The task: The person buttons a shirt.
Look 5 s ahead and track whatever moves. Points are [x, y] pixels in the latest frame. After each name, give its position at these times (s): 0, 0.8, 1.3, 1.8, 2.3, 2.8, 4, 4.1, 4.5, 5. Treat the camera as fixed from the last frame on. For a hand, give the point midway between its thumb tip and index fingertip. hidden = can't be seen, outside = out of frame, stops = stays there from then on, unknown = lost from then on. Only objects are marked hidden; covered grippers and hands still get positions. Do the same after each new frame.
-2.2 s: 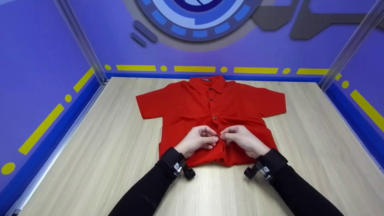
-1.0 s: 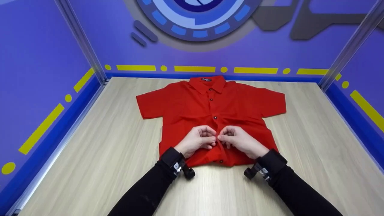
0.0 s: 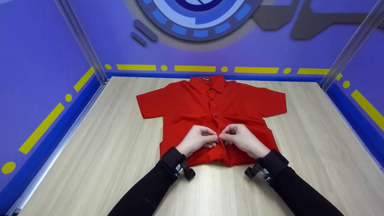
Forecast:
left hand: [220, 139] [221, 139] [220, 140] [220, 142] [220, 143] [220, 144] [218, 145] stops
right hand: [222, 138] [221, 141] [222, 140] [222, 141] [223, 142] [222, 142] [221, 143] [220, 143] [221, 146] [223, 148]

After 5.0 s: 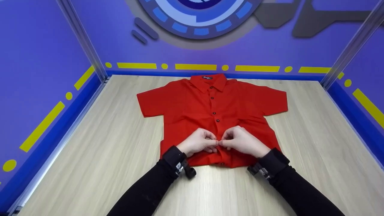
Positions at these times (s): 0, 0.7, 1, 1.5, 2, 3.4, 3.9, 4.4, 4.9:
red short-sleeved shirt: [217, 122] [217, 122] [217, 122] [217, 121] [218, 121] [215, 130] [216, 131] stops
left hand: [221, 146] [221, 146] [221, 145] [220, 144] [221, 146] [178, 141] [166, 128] [179, 118] [182, 119]
right hand: [223, 146] [224, 146] [224, 145] [224, 146] [225, 145] [257, 135] [270, 132] [254, 121] [250, 120]

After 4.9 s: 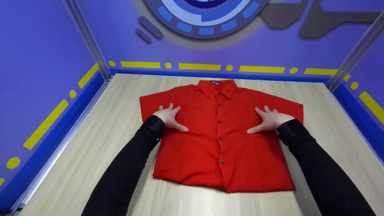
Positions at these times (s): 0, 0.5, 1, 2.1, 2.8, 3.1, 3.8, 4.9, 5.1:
red short-sleeved shirt: [220, 133] [220, 133] [221, 125] stops
left hand: [186, 119] [195, 127] [197, 123] [228, 157] [226, 160] stops
right hand: [254, 121] [242, 130] [240, 125] [224, 133] [221, 131] [220, 130] [217, 122] [239, 116] [253, 119]

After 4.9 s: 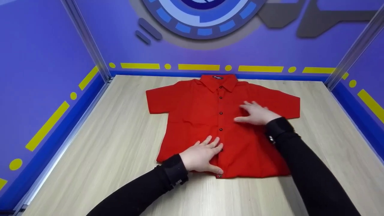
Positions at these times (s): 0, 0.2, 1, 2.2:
right hand: [239, 115] [252, 118] [260, 132] [266, 128]

